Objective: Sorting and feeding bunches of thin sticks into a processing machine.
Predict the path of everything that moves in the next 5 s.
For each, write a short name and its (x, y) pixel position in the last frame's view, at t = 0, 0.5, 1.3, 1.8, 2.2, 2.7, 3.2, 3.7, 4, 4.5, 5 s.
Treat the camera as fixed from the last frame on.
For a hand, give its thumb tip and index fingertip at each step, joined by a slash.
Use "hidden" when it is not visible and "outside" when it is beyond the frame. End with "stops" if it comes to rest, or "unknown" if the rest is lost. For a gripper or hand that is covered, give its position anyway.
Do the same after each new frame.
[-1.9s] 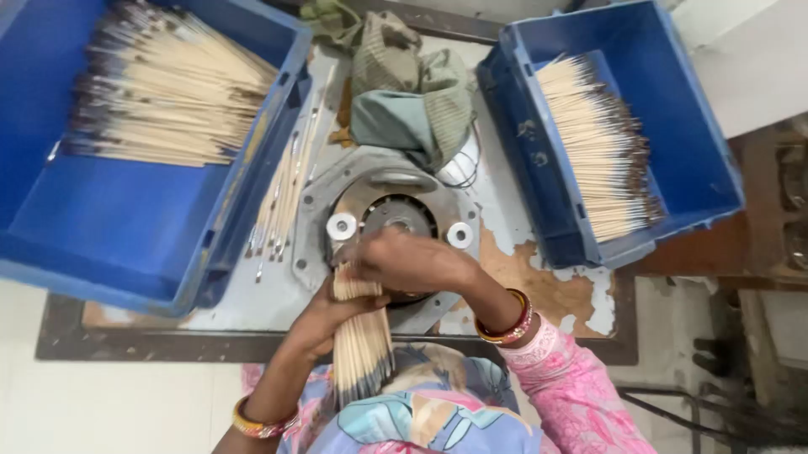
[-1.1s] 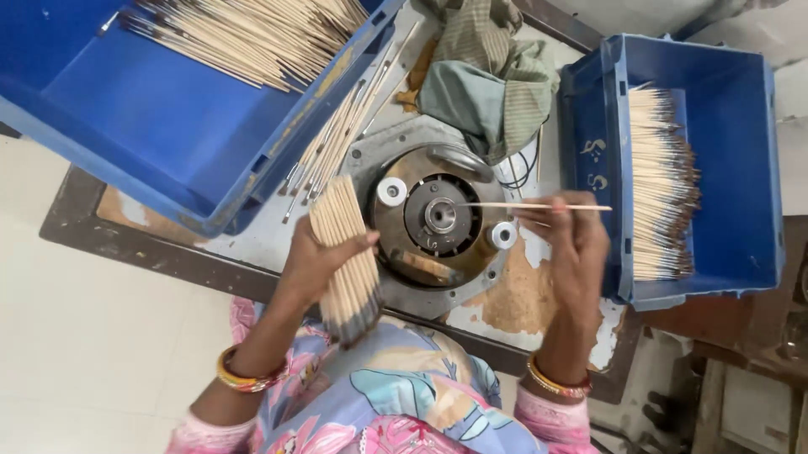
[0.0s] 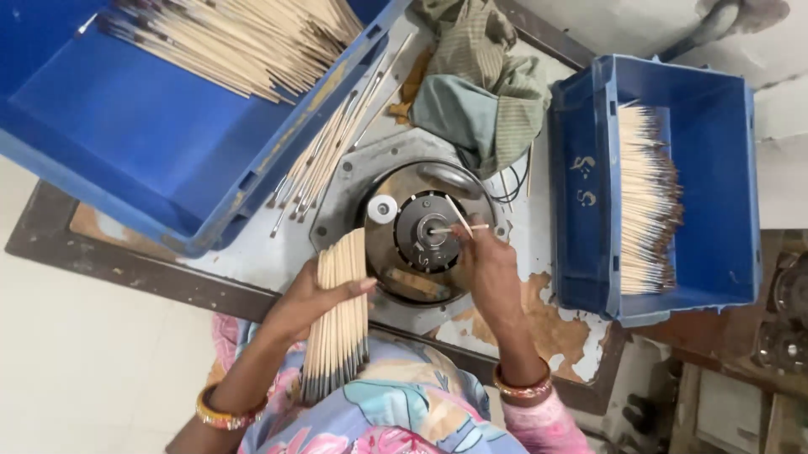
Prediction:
large bunch of wooden brush sticks: (338, 313) (368, 289) (367, 288) (332, 315) (353, 299) (331, 312) (338, 311) (356, 296) (336, 315) (351, 299) (335, 313)
small bunch of wooden brush sticks: (465, 224) (414, 273) (409, 282) (447, 234) (449, 277) (455, 241) (447, 232) (405, 283) (450, 240) (414, 286) (443, 243)
left hand: (368, 285)/(360, 263) (390, 302)/(395, 263) (392, 302)/(397, 261) (353, 295)/(350, 272) (387, 300)/(389, 260) (359, 294)/(352, 272) (355, 271)/(356, 260) (384, 305)/(385, 268) (356, 277)/(356, 269) (383, 314)/(393, 272) (356, 300)/(352, 281)
right hand: (472, 236)/(469, 226) (437, 281)/(433, 267) (426, 289)/(425, 271) (451, 242)/(451, 231) (456, 289)/(452, 280) (446, 248)/(439, 239) (463, 260)/(465, 244) (420, 296)/(422, 273) (466, 259)/(466, 234) (429, 298)/(432, 284) (447, 255)/(440, 241)

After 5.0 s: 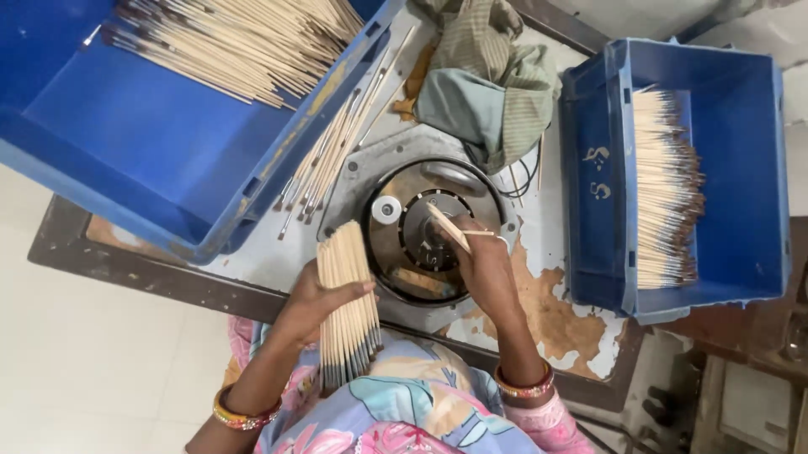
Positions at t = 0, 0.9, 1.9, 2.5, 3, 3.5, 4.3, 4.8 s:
large bunch of wooden brush sticks: (346, 303) (338, 301) (361, 289) (356, 296) (348, 306) (366, 294) (366, 295) (342, 306)
small bunch of wooden brush sticks: (452, 231) (458, 252) (453, 265) (455, 247) (454, 226) (455, 266) (446, 271) (454, 234)
left hand: (366, 289)/(362, 271) (368, 292)/(363, 272) (392, 293)/(394, 262) (383, 286)/(375, 265) (369, 290)/(362, 268) (397, 293)/(392, 264) (394, 306)/(402, 280) (361, 290)/(351, 259)
right hand: (457, 242)/(448, 228) (431, 267)/(420, 243) (454, 277)/(457, 257) (441, 263)/(443, 241) (468, 246)/(470, 214) (463, 281)/(458, 262) (463, 289)/(457, 274) (461, 246)/(455, 228)

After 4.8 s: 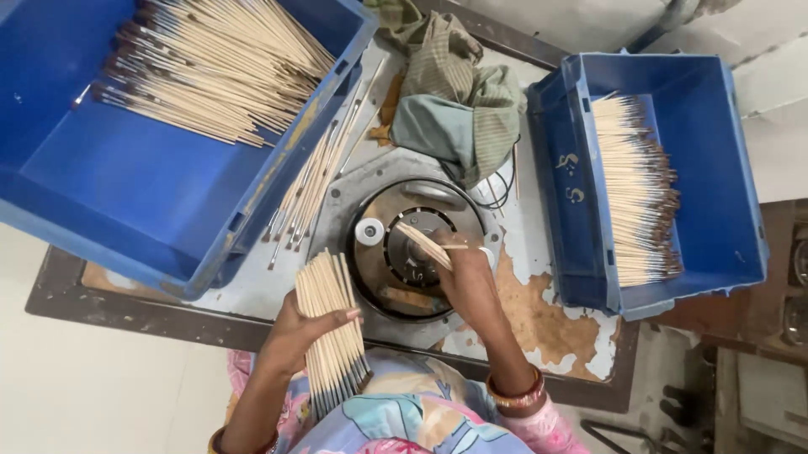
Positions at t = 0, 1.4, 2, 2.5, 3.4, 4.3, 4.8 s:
large bunch of wooden brush sticks: (331, 330) (340, 331) (343, 313) (342, 331) (351, 323) (356, 319) (339, 330)
small bunch of wooden brush sticks: (432, 250) (431, 247) (490, 261) (431, 267) (399, 297) (407, 302) (430, 244)
left hand: (347, 313)/(337, 284) (351, 309)/(348, 292) (376, 304)/(368, 283) (371, 318)/(366, 297) (383, 317)/(378, 291) (394, 323)/(395, 287) (354, 312)/(348, 291)
right hand: (440, 261)/(432, 244) (446, 260)/(443, 236) (458, 287)/(453, 272) (426, 280)/(425, 257) (409, 302)/(410, 282) (417, 319)/(410, 302) (445, 254)/(443, 235)

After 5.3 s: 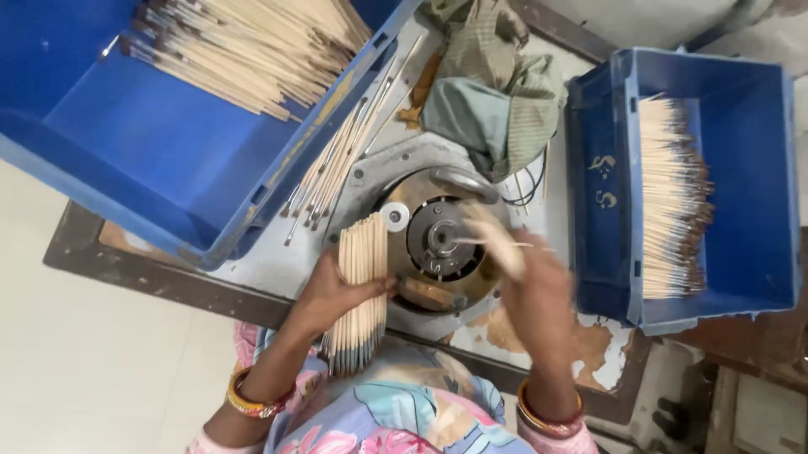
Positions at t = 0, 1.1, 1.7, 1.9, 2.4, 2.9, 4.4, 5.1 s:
large bunch of wooden brush sticks: (359, 293) (347, 304) (363, 303) (351, 304) (365, 283) (356, 302) (350, 317) (349, 312)
small bunch of wooden brush sticks: (495, 241) (447, 229) (459, 236) (452, 233) (520, 251) (470, 250) (458, 244) (455, 242)
left hand: (386, 286)/(387, 273) (365, 289)/(362, 271) (386, 281)/(382, 258) (371, 288)/(367, 267) (392, 276)/(386, 260) (383, 296)/(380, 274) (376, 307)/(367, 277) (366, 296)/(361, 275)
right hand: (487, 263)/(493, 239) (462, 243)/(462, 219) (482, 250)/(483, 227) (466, 244)/(466, 220) (478, 269)/(476, 241) (451, 258)/(456, 244) (466, 253)/(469, 234) (465, 256)/(469, 233)

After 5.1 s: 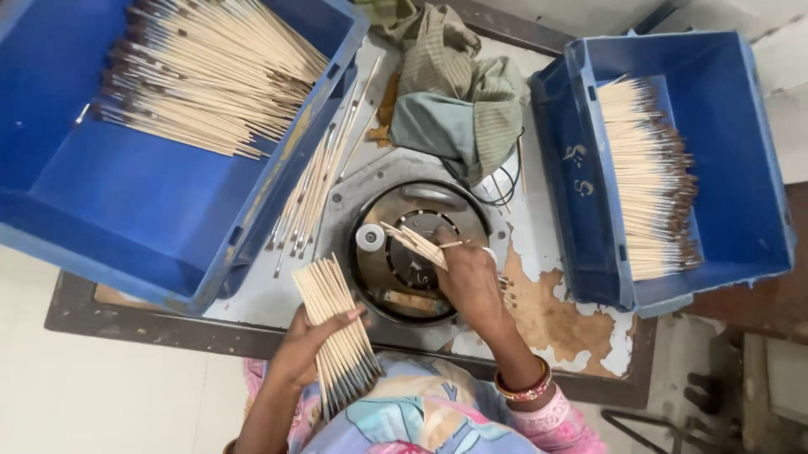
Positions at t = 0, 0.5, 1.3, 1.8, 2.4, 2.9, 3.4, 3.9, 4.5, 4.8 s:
large bunch of wooden brush sticks: (336, 334) (349, 324) (349, 317) (337, 328) (342, 328) (344, 319) (333, 332) (344, 327) (343, 322) (341, 334)
small bunch of wooden brush sticks: (427, 250) (463, 283) (451, 281) (435, 247) (427, 249) (453, 275) (432, 251) (434, 254) (441, 288) (434, 252)
left hand: (349, 316)/(344, 295) (379, 319)/(365, 288) (381, 315)/(369, 296) (355, 315)/(350, 296) (352, 309)/(350, 292) (375, 314)/(360, 284) (348, 319)/(342, 296) (359, 308)/(340, 288) (373, 317)/(369, 298) (349, 313)/(348, 298)
right hand: (439, 262)/(439, 238) (442, 292)/(440, 276) (439, 289)/(436, 270) (435, 265)/(434, 241) (441, 260)/(440, 233) (437, 290)/(434, 273) (429, 269)/(428, 245) (451, 262)/(446, 237) (437, 304)/(434, 287) (447, 263)/(445, 240)

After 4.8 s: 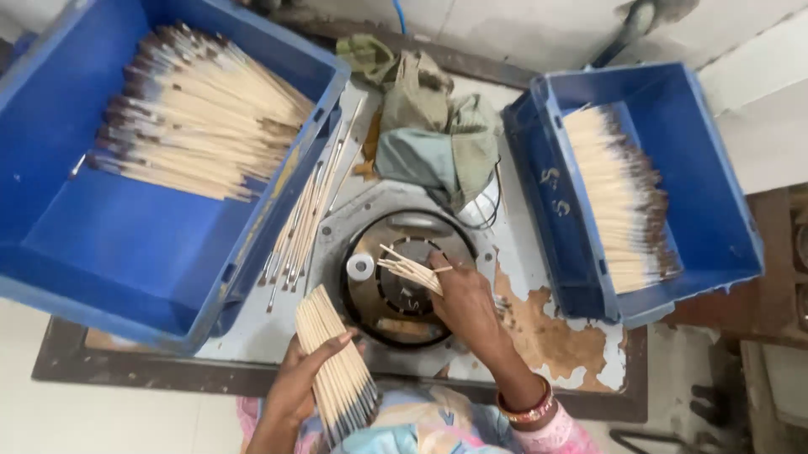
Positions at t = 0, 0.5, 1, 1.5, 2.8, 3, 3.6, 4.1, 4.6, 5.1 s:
large bunch of wooden brush sticks: (336, 362) (341, 343) (330, 363) (339, 355) (368, 347) (369, 348) (330, 350) (342, 353) (358, 350) (350, 351)
small bunch of wooden brush sticks: (420, 274) (412, 316) (417, 271) (427, 274) (439, 289) (437, 288) (476, 314) (632, 246) hidden hidden
single wooden brush stick: hidden hidden (508, 301) (508, 301) (508, 301) (508, 301) (508, 301) (508, 301) (518, 318) (471, 262)
left hand: (343, 340)/(341, 326) (370, 346)/(365, 315) (340, 338)/(339, 318) (355, 327)/(339, 307) (393, 347)/(379, 318) (391, 348)/(376, 317) (329, 320)/(333, 314) (351, 326)/(339, 312) (368, 331)/(362, 317) (379, 347)/(373, 319)
right hand: (433, 283)/(429, 261) (416, 329)/(409, 311) (422, 286)/(422, 258) (436, 285)/(437, 255) (411, 292)/(422, 297) (410, 291)/(419, 296) (463, 347)/(456, 333) (606, 262)/(613, 236) (515, 302)/(526, 301) (454, 299)/(447, 280)

